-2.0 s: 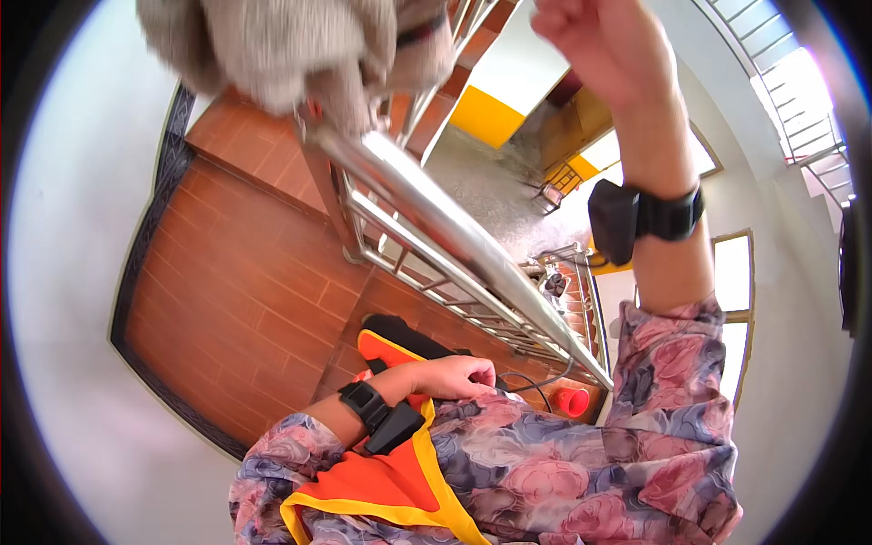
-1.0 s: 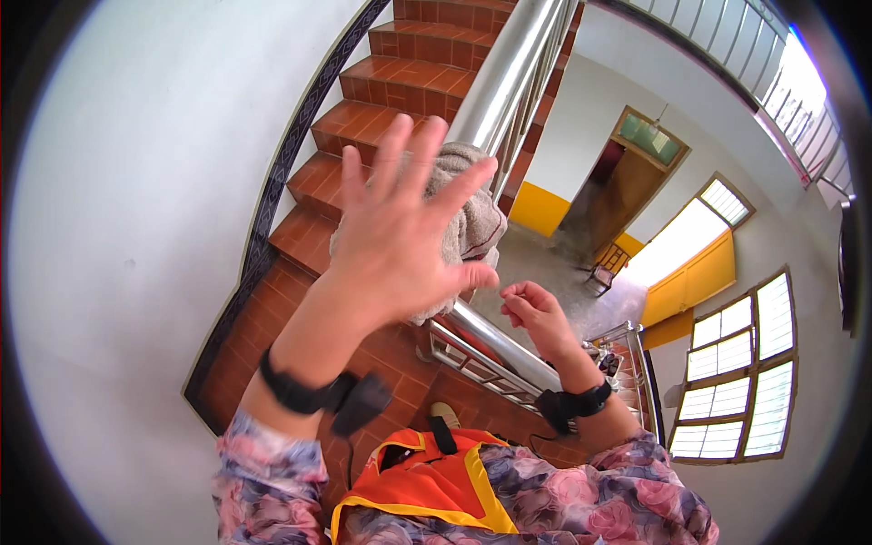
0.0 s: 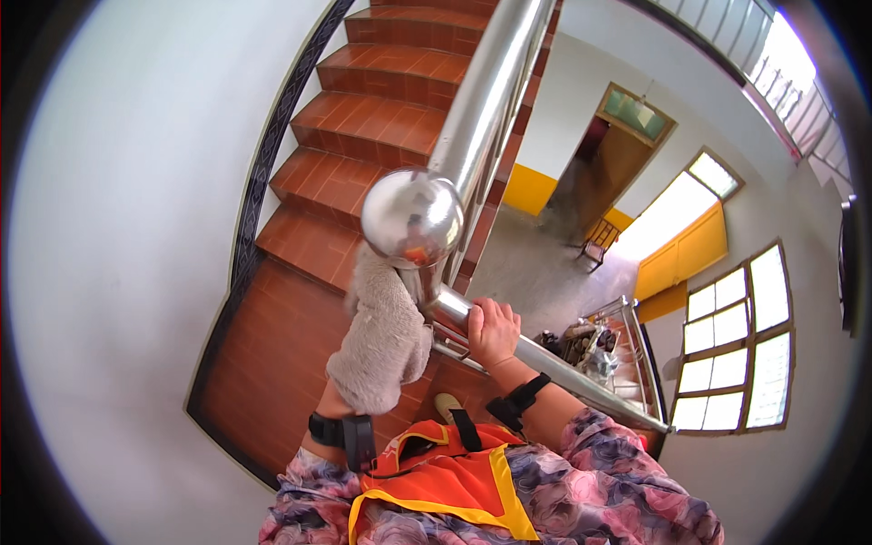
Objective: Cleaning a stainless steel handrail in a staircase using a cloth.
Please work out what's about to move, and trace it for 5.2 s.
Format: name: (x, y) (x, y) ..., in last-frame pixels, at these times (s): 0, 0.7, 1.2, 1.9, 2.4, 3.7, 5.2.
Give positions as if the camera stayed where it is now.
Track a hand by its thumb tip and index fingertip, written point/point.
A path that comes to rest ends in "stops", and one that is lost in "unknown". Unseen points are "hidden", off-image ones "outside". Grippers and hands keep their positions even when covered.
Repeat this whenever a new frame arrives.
gray cleaning cloth: (381, 334) (374, 324) (374, 169) (338, 297) (413, 335) (499, 25) (462, 206)
left hand: (369, 339)/(386, 330) (382, 287)/(394, 277) (376, 185)/(386, 186) (374, 286)/(383, 282) (445, 375)/(457, 362) (422, 254)/(438, 240) (417, 252)/(438, 231)
right hand: (477, 310)/(477, 307) (463, 311)/(466, 307) (457, 321)/(461, 313) (460, 316)/(464, 309) (476, 323)/(460, 284) outside (434, 228)/(440, 185)

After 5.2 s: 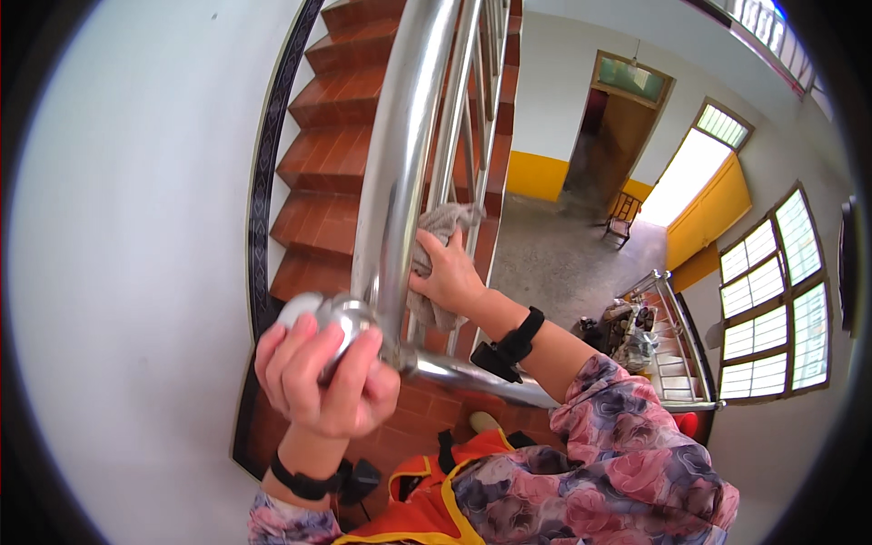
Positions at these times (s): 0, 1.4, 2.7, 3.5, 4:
gray cleaning cloth: (443, 245) (425, 325) (449, 350) (442, 376) (386, 376)
left hand: (355, 359)/(370, 337) (429, 335)/(440, 320) (463, 340)/(468, 334) (438, 358)/(450, 353) (362, 354)/(385, 350)
right hand: (415, 277)/(412, 231) (526, 319)/(528, 308) (626, 375)/(621, 360) (590, 369)/(585, 357) (505, 351)/(499, 350)

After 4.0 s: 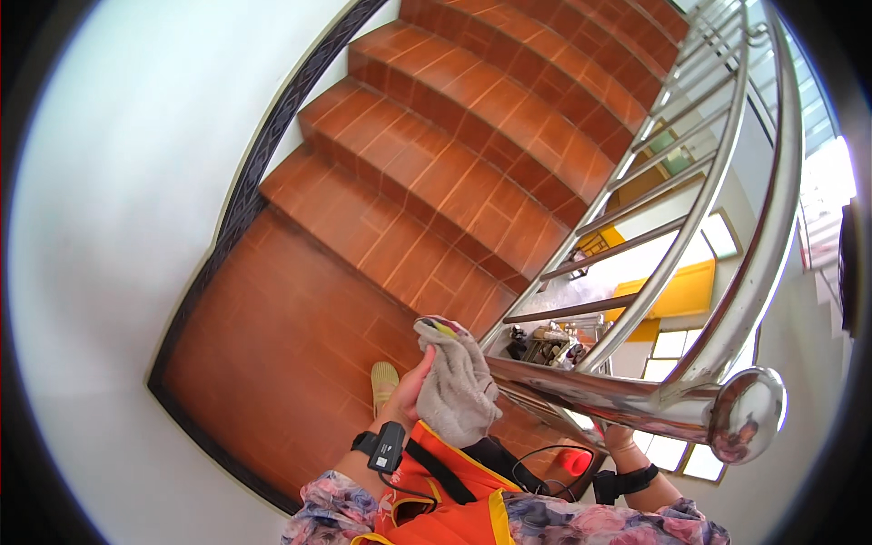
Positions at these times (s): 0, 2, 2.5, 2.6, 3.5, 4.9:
gray cleaning cloth: (456, 384) (697, 152) (638, 187) (624, 195) (725, 153) (690, 203)
left hand: (429, 347)/(461, 350) (729, 123)/(727, 132) (663, 181)/(663, 178) (643, 192)/(643, 188) (759, 154)/(750, 149) (713, 203)/(716, 185)

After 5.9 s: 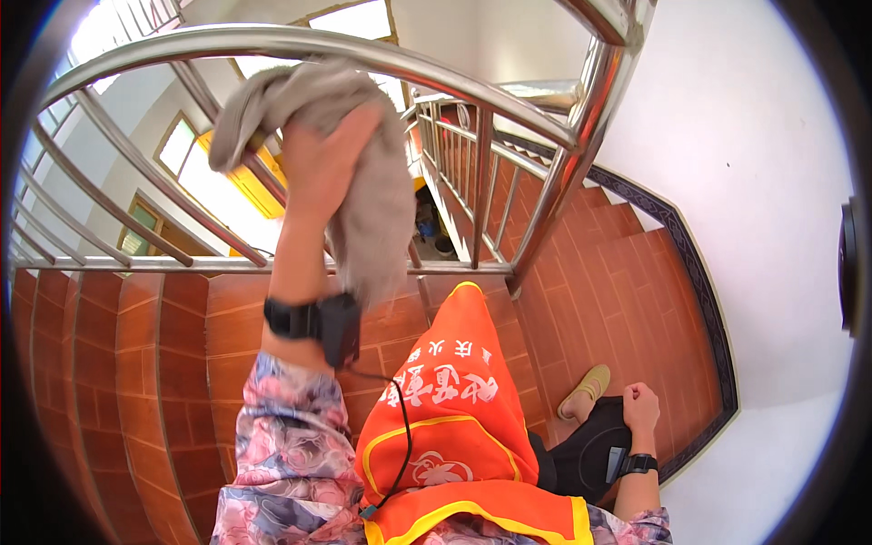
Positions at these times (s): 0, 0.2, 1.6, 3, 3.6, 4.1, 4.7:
gray cleaning cloth: (347, 150) (341, 142) (453, 256) (429, 308) (459, 268) (451, 282) (414, 278)
left hand: (367, 119)/(359, 115) (401, 114)/(366, 110) (462, 263)/(462, 246) (415, 294)/(421, 274) (461, 286)/(454, 244) (438, 281)/(438, 250) (406, 301)/(416, 282)
right hand: (633, 390)/(633, 392) (631, 397)/(632, 400) (628, 410)/(629, 414) (625, 408)/(625, 410) (624, 409)/(625, 413) (626, 408)/(626, 411) (625, 399)/(625, 401)

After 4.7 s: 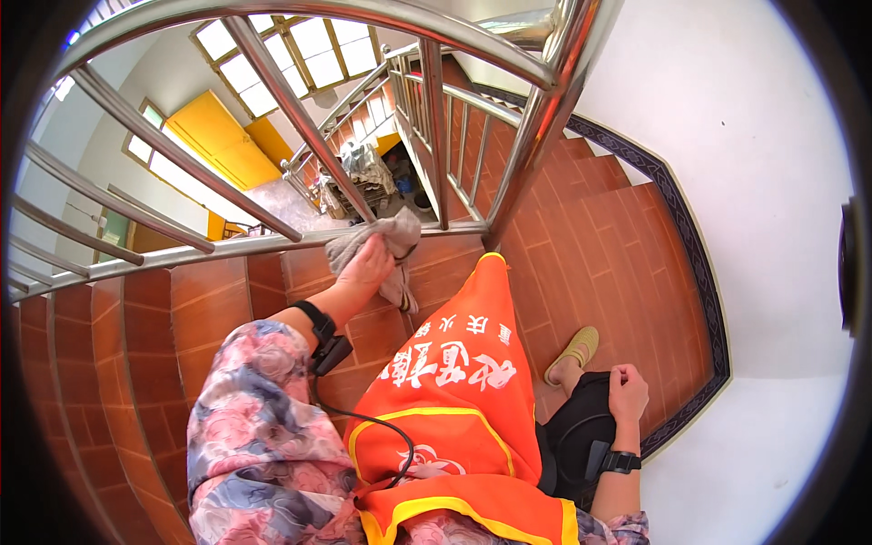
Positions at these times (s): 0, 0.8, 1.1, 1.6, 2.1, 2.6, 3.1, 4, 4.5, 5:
gray cleaning cloth: (386, 245) (385, 254) (370, 255) (367, 304) (354, 248) (384, 252) (379, 257) (267, 219) (286, 225) (259, 266)
left hand: (379, 271)/(388, 249) (368, 256)/(355, 238) (331, 257)/(332, 222) (332, 315)/(334, 301) (353, 237)/(351, 233) (386, 244)/(387, 241) (374, 251)/(379, 246) (282, 260)/(279, 229) (290, 249)/(275, 234) (230, 265)/(230, 253)
right hand: (619, 370)/(619, 372) (622, 367)/(623, 369) (626, 369)/(625, 371) (594, 389)/(592, 385) (589, 402)/(593, 396) (605, 410)/(603, 399) (594, 411)/(593, 399) (585, 409)/(584, 400) (577, 401)/(575, 393) (581, 398)/(580, 389)

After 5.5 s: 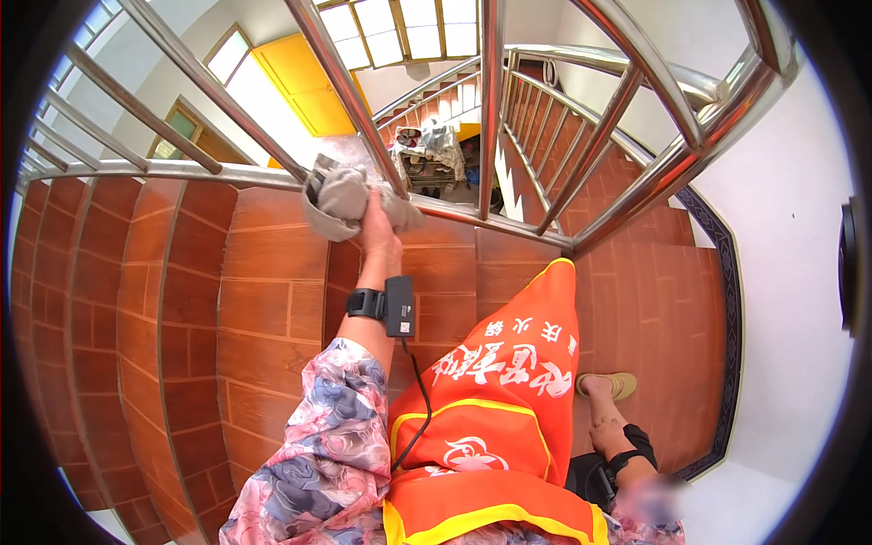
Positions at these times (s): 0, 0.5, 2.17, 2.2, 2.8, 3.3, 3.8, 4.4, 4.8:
gray cleaning cloth: (347, 199) (386, 215) (303, 201) (308, 199) (111, 138) (111, 28) (236, 148) (180, 159) (301, 202)
left hand: (374, 190)/(374, 188) (400, 218)/(400, 202) (289, 194)/(290, 167) (299, 189)/(296, 160) (92, 154)/(77, 145) unknown
right hand: (584, 400)/(592, 393) (609, 424)/(614, 425) (667, 403)/(667, 408) (666, 401)/(666, 406) (663, 400)/(663, 402) (657, 385)/(657, 388) (660, 382)/(661, 386) stops

